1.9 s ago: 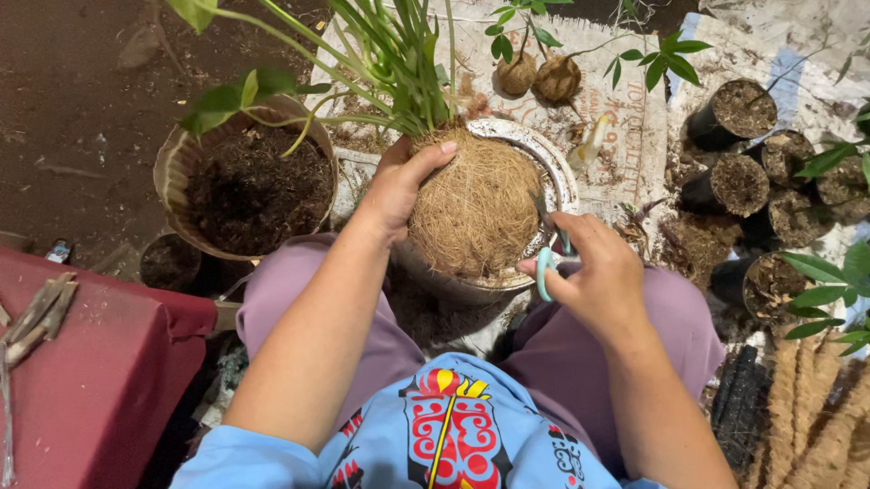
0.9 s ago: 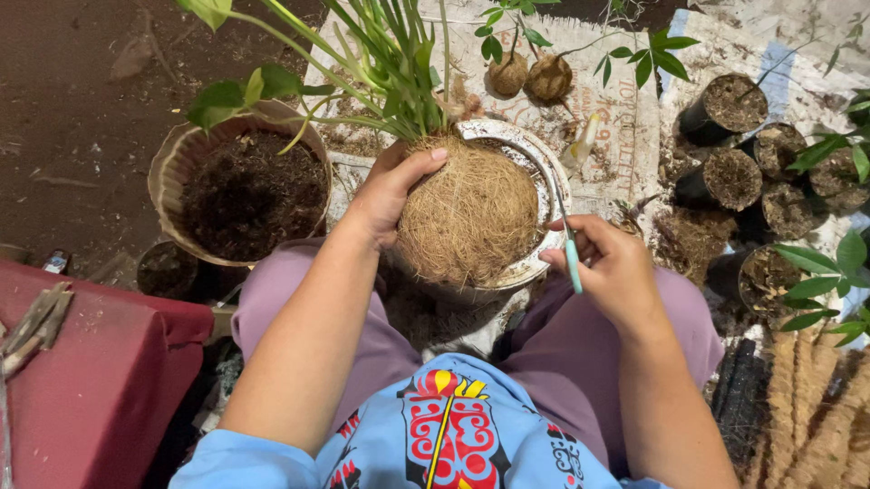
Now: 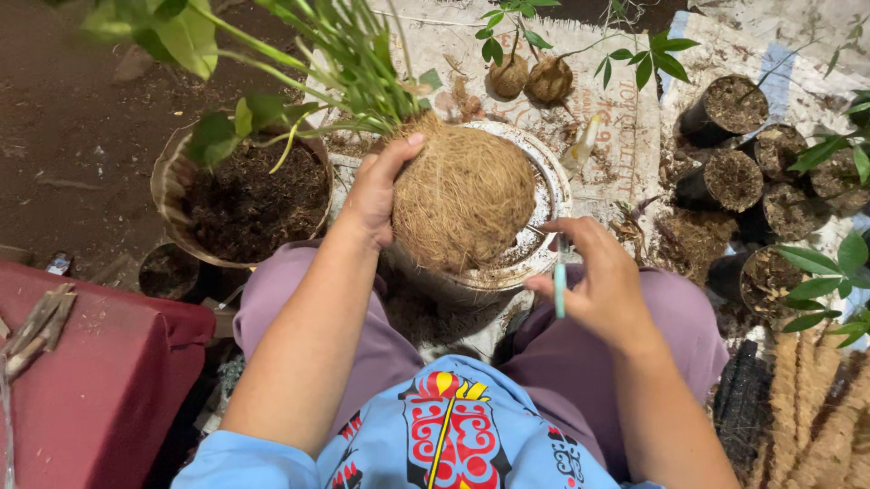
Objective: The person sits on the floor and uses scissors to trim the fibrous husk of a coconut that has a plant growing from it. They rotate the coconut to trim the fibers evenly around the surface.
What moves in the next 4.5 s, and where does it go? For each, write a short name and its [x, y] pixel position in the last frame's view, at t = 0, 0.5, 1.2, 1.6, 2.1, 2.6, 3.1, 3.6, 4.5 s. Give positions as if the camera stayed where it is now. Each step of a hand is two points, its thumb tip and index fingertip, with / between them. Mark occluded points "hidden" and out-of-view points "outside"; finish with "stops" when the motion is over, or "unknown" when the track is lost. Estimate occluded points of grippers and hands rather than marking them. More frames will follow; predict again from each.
fibrous coconut ball with leafy plant: [462, 196] [465, 202] [462, 201] [460, 193] [459, 188] stops
scissors with teal handles: [560, 261] [538, 250] [545, 242] [546, 255] [550, 245] [541, 236] [529, 241] [525, 253] [523, 242]
left hand: [415, 140]/[437, 149] [416, 141]/[437, 145] [413, 139]/[436, 144] [404, 132]/[440, 136] [399, 127]/[431, 129] [398, 128]/[432, 130] [398, 127]/[434, 127] [392, 118]/[431, 122] [404, 125]/[421, 127]
right hand: [526, 281]/[554, 229] [506, 268]/[548, 217] [513, 260]/[547, 226] [511, 273]/[544, 223] [517, 258]/[541, 237] [513, 245]/[525, 235] [506, 244]/[517, 237] [493, 274]/[531, 221] [500, 253]/[533, 221]

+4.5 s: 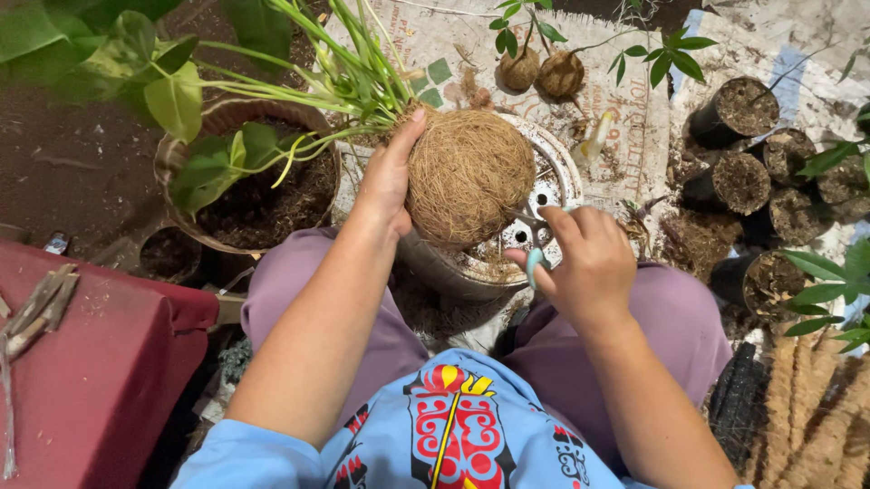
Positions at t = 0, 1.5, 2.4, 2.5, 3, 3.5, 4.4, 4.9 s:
fibrous coconut ball with leafy plant: [469, 177] [504, 206] [470, 193] [468, 192] [458, 197] [460, 192] stops
scissors with teal handles: [536, 238] [589, 226] [551, 232] [540, 229] [535, 228] [532, 223] [536, 229] [543, 226]
left hand: [417, 114]/[433, 117] [483, 182]/[484, 113] [457, 135]/[451, 123] [453, 137]/[451, 127] [447, 137]/[452, 128] [450, 144]/[459, 127] [452, 128]/[451, 127] [457, 127]/[433, 127]
right hand: [511, 248]/[547, 216] [570, 182]/[522, 179] [531, 259]/[557, 208] [526, 258]/[549, 204] [533, 248]/[540, 209] [525, 244]/[535, 208] [518, 243]/[532, 207] [517, 232]/[542, 201]

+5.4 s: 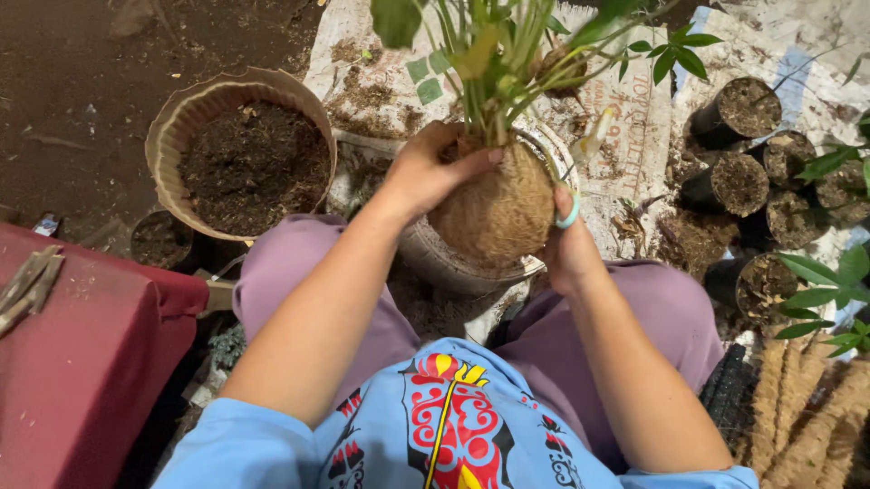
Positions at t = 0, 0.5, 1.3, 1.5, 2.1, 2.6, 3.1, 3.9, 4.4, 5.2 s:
fibrous coconut ball with leafy plant: [492, 200] [492, 227] [476, 198] [474, 196] [472, 200] [467, 203] [472, 200] [473, 196] [465, 197] [463, 198]
scissors with teal handles: [563, 198] [579, 221] [544, 242] [554, 244] [544, 241] [538, 235] [563, 247] [542, 243] [534, 247] [517, 244]
left hand: [495, 158]/[476, 141] [496, 162]/[499, 160] [458, 120]/[464, 127] [453, 116]/[458, 120] [462, 130]/[464, 125] [469, 138]/[465, 125] [464, 134]/[464, 128] [465, 131]/[463, 123] [469, 133]/[460, 127] [483, 144]/[460, 145]
right hand: [561, 188]/[530, 184] [572, 205]/[542, 200] [524, 280]/[561, 212] [547, 265]/[563, 222] [538, 259]/[552, 221] [524, 267]/[545, 217] [545, 270]/[567, 220] [522, 270]/[548, 225] [521, 271]/[538, 220] [503, 272]/[543, 234]

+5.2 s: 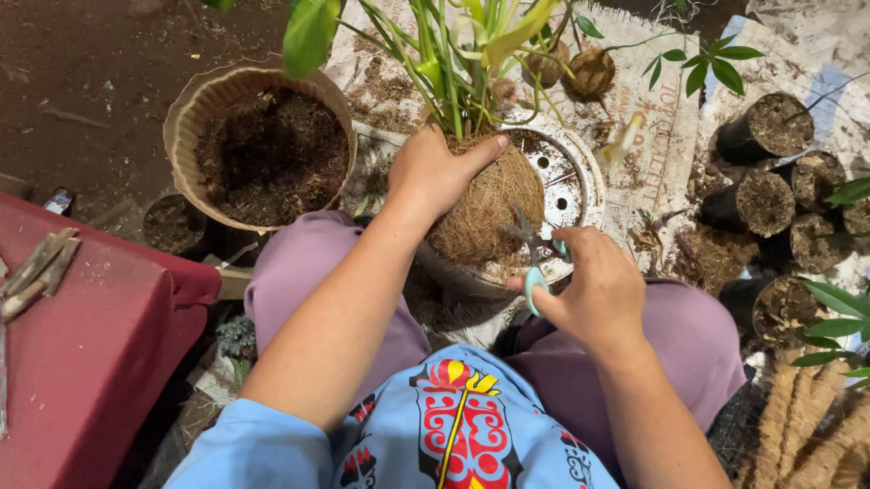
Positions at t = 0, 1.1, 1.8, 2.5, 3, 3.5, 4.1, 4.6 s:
fibrous coconut ball with leafy plant: [481, 198] [480, 202] [478, 207] [488, 215] stops
scissors with teal handles: [534, 249] [534, 236] [544, 237] [536, 235] [563, 234] [554, 238] [536, 230] [533, 224]
left hand: [506, 144]/[481, 143] [511, 152]/[483, 147] [514, 161]/[487, 146] [521, 170]/[500, 153] [504, 165]/[475, 177] [505, 167]/[483, 177] [508, 179]/[488, 171] [527, 197]/[507, 173]
right hand: [518, 276]/[561, 240] [516, 257]/[558, 232] [532, 255]/[561, 232] [525, 260]/[556, 219] [547, 250]/[570, 226] [543, 252]/[563, 227] [519, 255]/[557, 213] [518, 251]/[556, 208]

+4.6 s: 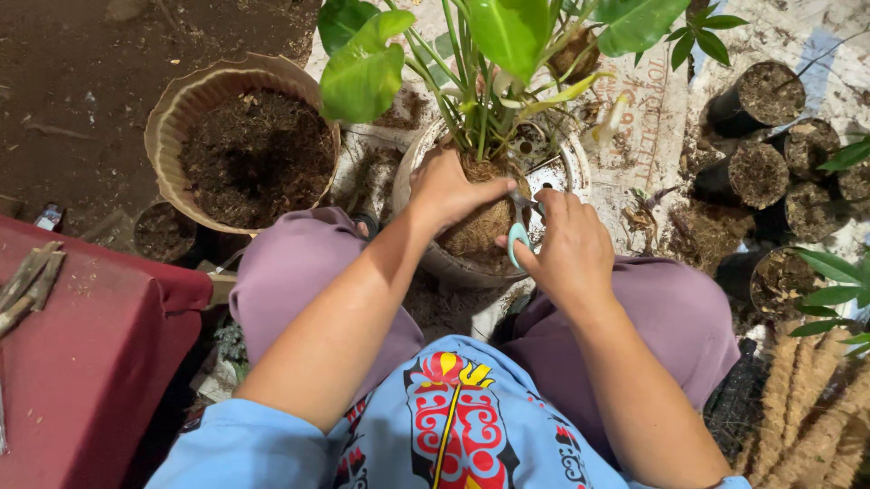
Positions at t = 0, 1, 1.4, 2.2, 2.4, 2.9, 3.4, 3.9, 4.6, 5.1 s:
fibrous coconut ball with leafy plant: [474, 206] [476, 205] [476, 206] [477, 208] [478, 209] [476, 208] [478, 206] [476, 193] [483, 179] [479, 183]
scissors with teal handles: [521, 215] [524, 220] [525, 221] [532, 219] [525, 217] [529, 218] [549, 235] [545, 240] [555, 239] [566, 234]
left hand: [513, 187]/[493, 164] [477, 149]/[470, 174] [479, 147]/[475, 179] [478, 155]/[476, 163] [476, 156]/[479, 171] [476, 150]/[471, 165] [503, 161]/[483, 178] [504, 161]/[468, 167] [449, 106]/[461, 117] [446, 109]/[456, 117]
right hand: [507, 243]/[543, 197] [508, 242]/[536, 210] [509, 243]/[538, 211] [514, 255]/[555, 202] [515, 245]/[548, 199] [529, 239]/[545, 217] [525, 263]/[555, 222] [520, 274]/[554, 226] [536, 272]/[571, 216] [552, 247]/[577, 222]

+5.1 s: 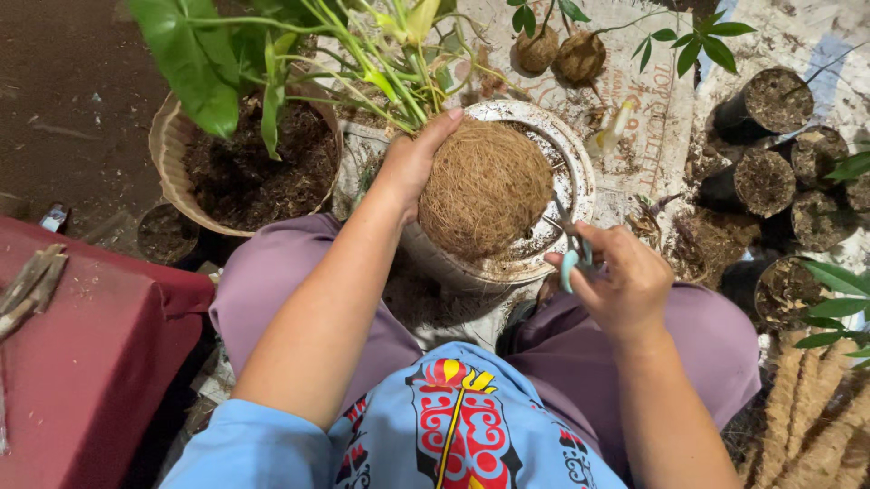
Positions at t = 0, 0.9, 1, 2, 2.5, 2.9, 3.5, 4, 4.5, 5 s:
fibrous coconut ball with leafy plant: [484, 187] [489, 181] [492, 182] [492, 176] [493, 165] [488, 162] [490, 165] [488, 157] [489, 157] [498, 169]
scissors with teal handles: [570, 238] [565, 242] [551, 240] [562, 242] [529, 238] [550, 242] [540, 227] [540, 223] [557, 232] [541, 227]
left hand: [452, 114]/[461, 122] [443, 106]/[463, 111] [444, 106]/[464, 109] [438, 102]/[467, 114] [433, 109]/[435, 112] [432, 108]/[435, 111] [438, 108]/[439, 112] [424, 100]/[438, 111] [424, 100]/[439, 114] [441, 111]/[447, 116]
right hand: [556, 251]/[581, 226] [539, 253]/[576, 218] [541, 257]/[570, 220] [532, 249]/[568, 224] [516, 254]/[547, 216] [527, 244]/[554, 227] [533, 237]/[550, 216] [528, 241]/[559, 201] [535, 237]/[565, 219] [524, 242]/[554, 209]

